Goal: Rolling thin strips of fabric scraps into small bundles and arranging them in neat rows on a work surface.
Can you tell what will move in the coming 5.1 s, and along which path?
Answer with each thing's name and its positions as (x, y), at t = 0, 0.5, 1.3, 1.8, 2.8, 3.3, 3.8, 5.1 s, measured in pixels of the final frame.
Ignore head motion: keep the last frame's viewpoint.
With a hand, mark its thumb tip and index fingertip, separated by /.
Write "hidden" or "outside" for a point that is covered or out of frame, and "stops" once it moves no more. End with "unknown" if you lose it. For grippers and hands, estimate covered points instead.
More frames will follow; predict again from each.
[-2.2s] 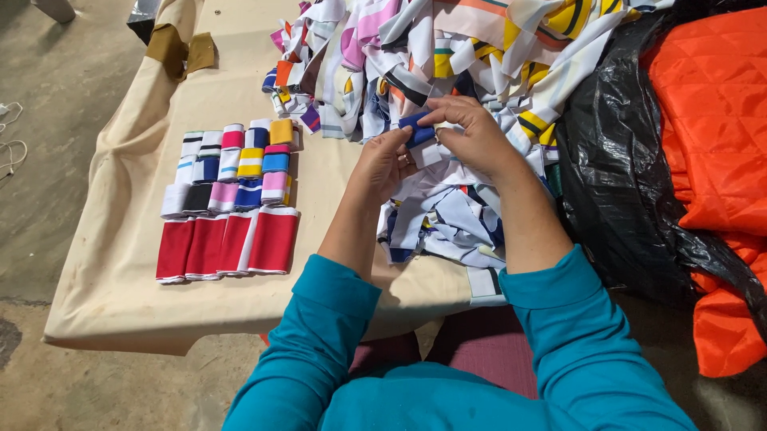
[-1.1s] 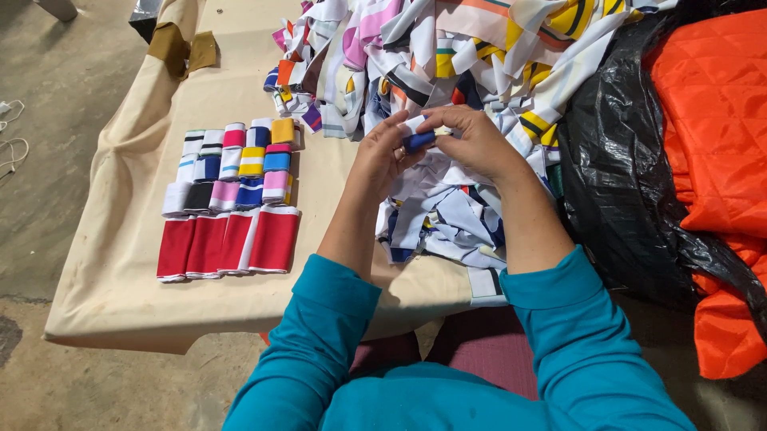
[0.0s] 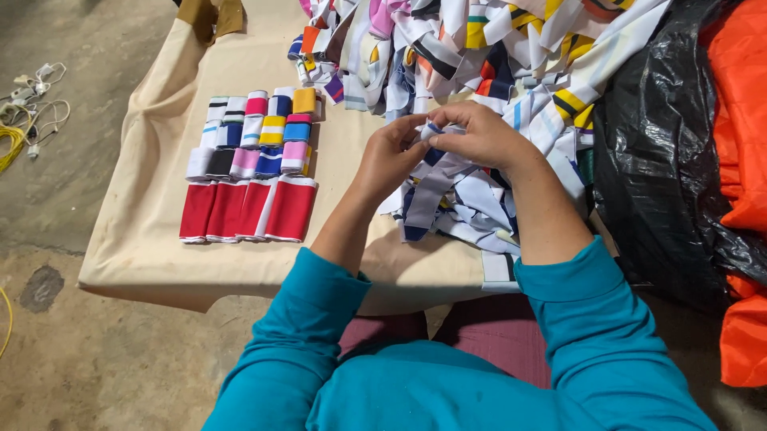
navy blue and white fabric roll: (429, 131) (203, 166) (193, 189) stops
white fabric strip with light blue stripe: hidden hidden hidden hidden hidden (447, 102) (452, 95) (408, 126)
left hand: (430, 143)/(428, 117) (201, 170)/(179, 151) (189, 191)/(189, 178) (187, 193)/(193, 182) (220, 105)/(193, 75) (437, 92)/(444, 77) (451, 111)/(460, 116) (383, 76)/(418, 63)
right hand: (432, 143)/(430, 138) (432, 115)/(429, 99) (434, 113)/(431, 98) (432, 115)/(430, 99) (478, 80)/(476, 78) (454, 136)/(448, 120) (464, 56)/(456, 64) (425, 172)/(446, 173)

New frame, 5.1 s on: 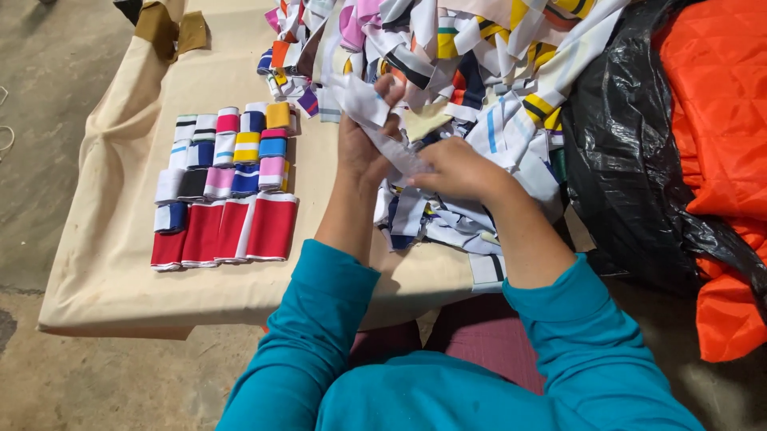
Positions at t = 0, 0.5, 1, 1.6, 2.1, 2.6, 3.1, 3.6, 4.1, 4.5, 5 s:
white fabric strip with light blue stripe: (386, 138) (390, 164) (411, 161) (410, 167) (420, 167) (424, 166) (416, 169) (418, 166) (412, 170) (412, 165) (416, 158)
left hand: (358, 90)/(391, 76) (358, 85)/(411, 80) (388, 109)/(461, 133) (411, 113)/(420, 116) (438, 123)/(446, 140) (435, 162)/(437, 167) (427, 150)/(437, 126) (430, 133)/(437, 140) (403, 112)/(423, 120) (425, 103)/(438, 111) (436, 103)/(438, 114)
right hand: (406, 183)/(426, 182) (394, 150)/(391, 92) (457, 76)/(454, 82) (449, 69)/(428, 100) (439, 98)/(440, 105) (452, 87)/(449, 84) (451, 79)/(439, 125) (439, 101)/(441, 100) (442, 130)/(424, 122) (439, 90)/(424, 77) (423, 95)/(429, 98)

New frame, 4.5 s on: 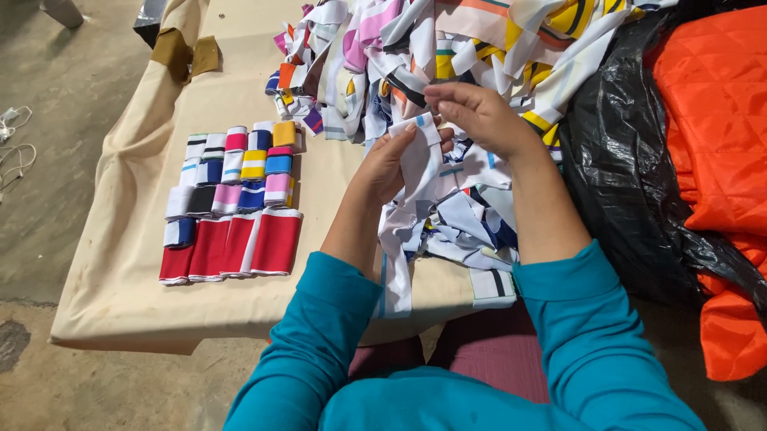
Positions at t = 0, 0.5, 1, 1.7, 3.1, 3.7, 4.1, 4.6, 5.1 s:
left hand: (426, 117)/(439, 125) (437, 118)/(440, 128) (429, 128)/(433, 138) (399, 116)/(423, 121) (410, 129)/(413, 134) (413, 136)/(412, 104) (427, 141)/(417, 103) (427, 155)/(431, 146) (406, 129)/(408, 136)
right hand: (439, 105)/(425, 93) (424, 109)/(430, 112) (426, 113)/(430, 108) (428, 142)/(414, 126) (420, 142)/(413, 129) (438, 116)/(423, 89) (422, 133)/(423, 123) (432, 115)/(434, 108) (417, 131)/(417, 128)

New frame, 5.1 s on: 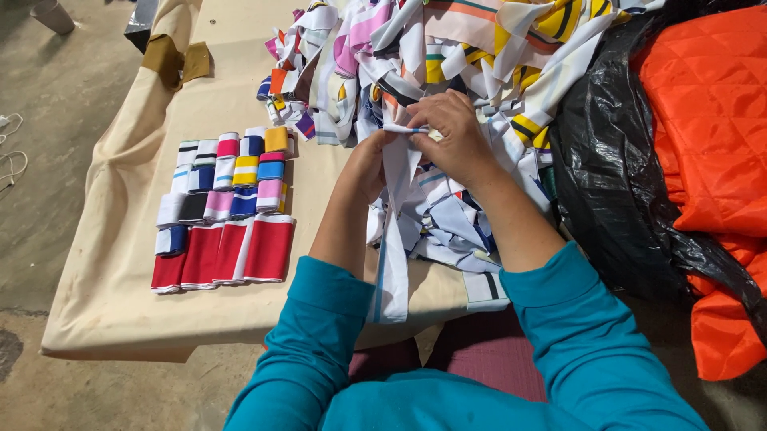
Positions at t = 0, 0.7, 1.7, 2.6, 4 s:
white fabric strip with light blue stripe: (398, 177) (400, 173) (445, 168) (419, 168) (423, 163)
left hand: (399, 132)/(401, 138) (414, 132)/(418, 111) (434, 203)/(433, 218) (403, 130)/(412, 134) (418, 143)/(422, 139)
right hand: (409, 134)/(409, 130) (428, 101)/(418, 100) (450, 89)/(441, 89) (422, 133)/(416, 123) (417, 118)/(422, 111)

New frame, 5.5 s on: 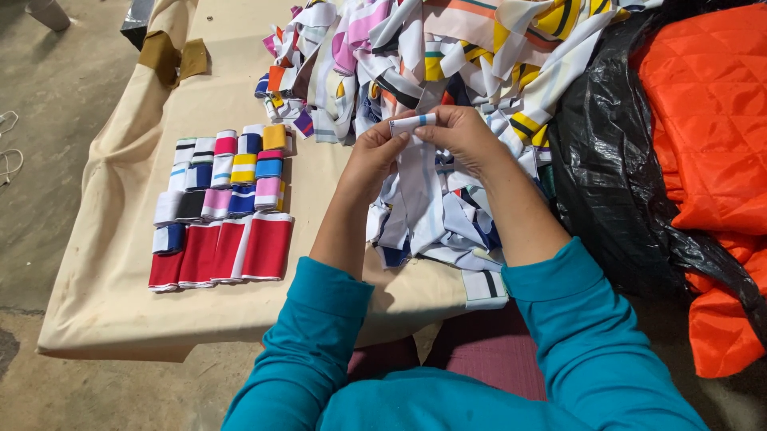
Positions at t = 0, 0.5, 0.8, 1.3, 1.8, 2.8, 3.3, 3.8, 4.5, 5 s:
white fabric strip with light blue stripe: (417, 162) (416, 153) (414, 153) (411, 161) (413, 149) (411, 148) (415, 140) (420, 135) (413, 134) (415, 130)
left hand: (409, 139)/(413, 121) (413, 138)/(416, 137) (407, 138)/(411, 144) (378, 120)/(407, 130) (407, 129)/(415, 116) (386, 118)/(407, 124) (407, 133)/(411, 122) (411, 139)/(415, 138) (404, 131)/(409, 127) (409, 137)/(408, 117)
right hand: (408, 132)/(412, 126) (410, 118)/(416, 113) (409, 128)/(411, 116) (422, 137)/(407, 122) (406, 129)/(403, 122) (425, 135)/(408, 121) (423, 121)/(415, 112) (417, 122)/(417, 109) (436, 118)/(416, 95) (412, 131)/(413, 119)

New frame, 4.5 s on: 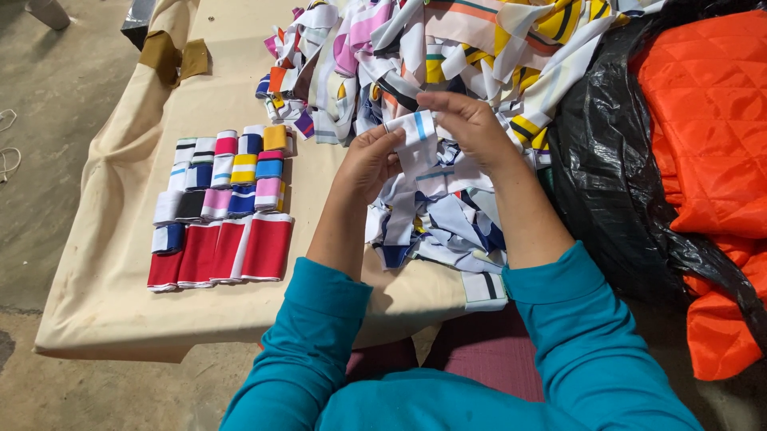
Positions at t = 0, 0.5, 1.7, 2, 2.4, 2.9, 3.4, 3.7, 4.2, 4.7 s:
left hand: (405, 132)/(410, 128) (409, 138)/(409, 119) (411, 147)/(399, 101) (413, 150)/(401, 103) (406, 125)/(413, 119) (408, 133)/(413, 139) (406, 133)/(409, 128) (414, 144)/(417, 125) (412, 141)/(413, 122) (394, 127)/(398, 113)
right hand: (437, 120)/(417, 97) (413, 132)/(414, 120) (426, 135)/(417, 103) (420, 147)/(417, 128) (420, 139)/(419, 121) (420, 142)/(416, 112) (424, 137)/(412, 129) (424, 129)/(413, 122) (422, 131)/(412, 124) (422, 138)/(411, 133)

